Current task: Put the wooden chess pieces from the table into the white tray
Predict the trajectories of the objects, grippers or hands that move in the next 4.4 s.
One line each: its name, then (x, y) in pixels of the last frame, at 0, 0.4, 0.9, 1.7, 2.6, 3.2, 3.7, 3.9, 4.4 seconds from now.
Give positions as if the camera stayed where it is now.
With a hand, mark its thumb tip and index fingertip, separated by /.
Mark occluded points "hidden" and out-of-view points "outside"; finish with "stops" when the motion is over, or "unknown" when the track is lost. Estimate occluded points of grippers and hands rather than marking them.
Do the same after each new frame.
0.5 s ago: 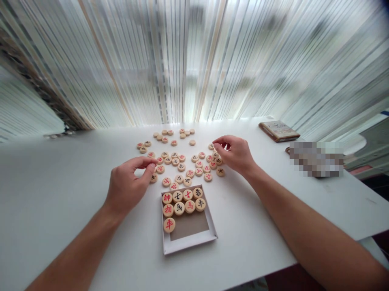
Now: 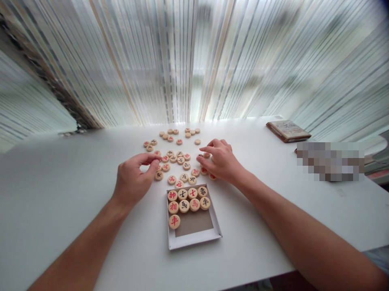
round wooden chess piece with black 炮 character: (201, 157) (200, 160) (184, 179) (189, 180) (193, 180) (190, 179) (187, 176) stops
left hand: (157, 161)/(160, 159) (162, 164)/(166, 163) (193, 185)/(191, 176) (195, 189)/(194, 180) (192, 187)/(195, 175) (192, 191)/(191, 175) (187, 183)/(187, 172) (189, 185)/(188, 169) (189, 183)/(190, 174)
right hand: (199, 158)/(198, 152) (199, 160)/(201, 161) (185, 183)/(188, 179) (187, 190)/(188, 181) (187, 198)/(190, 181) (186, 191)/(183, 174) (188, 187)/(186, 169) (189, 185)/(184, 168) (185, 186)/(184, 181)

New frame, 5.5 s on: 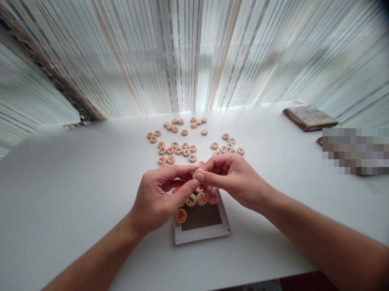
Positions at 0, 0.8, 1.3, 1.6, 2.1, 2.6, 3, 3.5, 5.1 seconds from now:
round wooden chess piece with black 炮 character: (198, 175) (195, 172) (197, 174) (197, 185) (196, 221) (195, 217) (194, 215) stops
left hand: (201, 182)/(205, 168) (195, 169)/(197, 164) (197, 173)/(196, 168) (180, 157)/(185, 161) (181, 160)/(186, 167) (184, 164)/(188, 171) (184, 163)/(188, 172) (184, 163)/(187, 171) (192, 168)/(193, 165)
right hand: (193, 185)/(201, 182) (191, 186)/(189, 171) (194, 181)/(196, 174) (196, 188)/(198, 186) (198, 225)/(200, 223) (198, 220)/(208, 225) (195, 218)/(208, 223) (194, 221)/(207, 224) (189, 167)/(191, 158)

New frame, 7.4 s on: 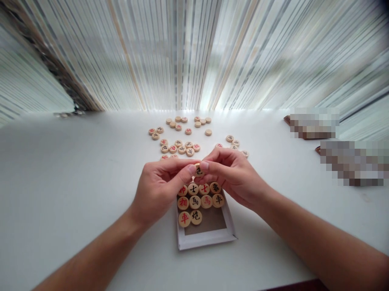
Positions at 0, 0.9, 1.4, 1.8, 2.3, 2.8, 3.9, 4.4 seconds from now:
left hand: (199, 167)/(206, 162) (200, 167)/(202, 158) (200, 167)/(199, 153) (206, 172)/(202, 151) (207, 180)/(202, 156) (206, 180)/(203, 157) (206, 185)/(215, 166) (205, 182)/(211, 163)
right hand: (197, 171)/(206, 170) (199, 166)/(204, 165) (200, 164)/(192, 154) (199, 170)/(192, 153) (200, 183)/(197, 161) (200, 172)/(194, 155) (195, 180)/(207, 176) (199, 190)/(205, 171)

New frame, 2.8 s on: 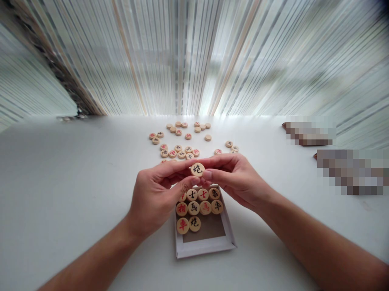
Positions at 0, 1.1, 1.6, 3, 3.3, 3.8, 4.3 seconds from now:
round wooden chess piece with black 炮 character: (198, 170) hidden (202, 178) (205, 178) (202, 181) (200, 171) (200, 169)
left hand: (205, 186)/(203, 163) (205, 191)/(214, 172) (205, 188)/(210, 169) (199, 188)/(214, 172) (201, 191)/(211, 172) (197, 179)/(206, 163) (196, 176)/(198, 162)
right hand: (199, 178)/(194, 161) (195, 186)/(207, 182) (198, 196)/(205, 177) (196, 195)/(203, 185) (198, 189)/(201, 185) (198, 191)/(197, 168) (196, 186)/(196, 162)

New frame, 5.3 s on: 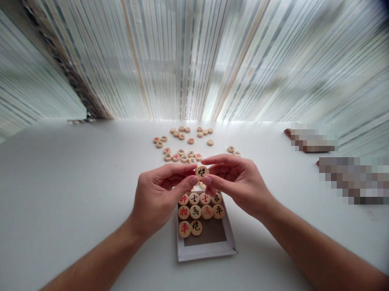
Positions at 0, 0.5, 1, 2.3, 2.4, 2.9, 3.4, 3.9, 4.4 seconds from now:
round wooden chess piece with black 炮 character: (202, 172) (200, 172) (199, 172) (200, 173) (200, 173) (201, 175) (201, 176) (204, 178) (203, 181)
left hand: (204, 185)/(199, 167) (206, 183)/(200, 166) (201, 177)/(198, 165) (204, 180)/(197, 165) (204, 181)/(198, 166) (204, 180)/(201, 169) (209, 182)/(204, 168) (205, 186)/(208, 170) (206, 191)/(215, 175)
right hand: (201, 189)/(201, 165) (202, 181)/(198, 166) (203, 181)/(198, 163) (198, 186)/(201, 169) (196, 189)/(200, 168) (200, 180)/(199, 169) (198, 182)/(194, 166) (200, 183)/(198, 177) (199, 189)/(203, 184)

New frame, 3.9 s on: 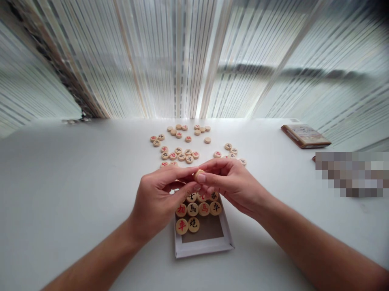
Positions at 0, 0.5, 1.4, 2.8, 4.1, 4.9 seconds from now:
round wooden chess piece with black 炮 character: (199, 176) (199, 179) (198, 183) (197, 193) (196, 225) (195, 225)
left hand: (201, 183)/(203, 167) (202, 189)/(211, 172) (202, 193)/(210, 176) (183, 169)/(187, 186) stops
right hand: (195, 181)/(194, 175) (194, 187)/(199, 182) (197, 188)/(199, 182) (197, 199)/(202, 196) (200, 229)/(212, 235) (200, 207)/(217, 214)

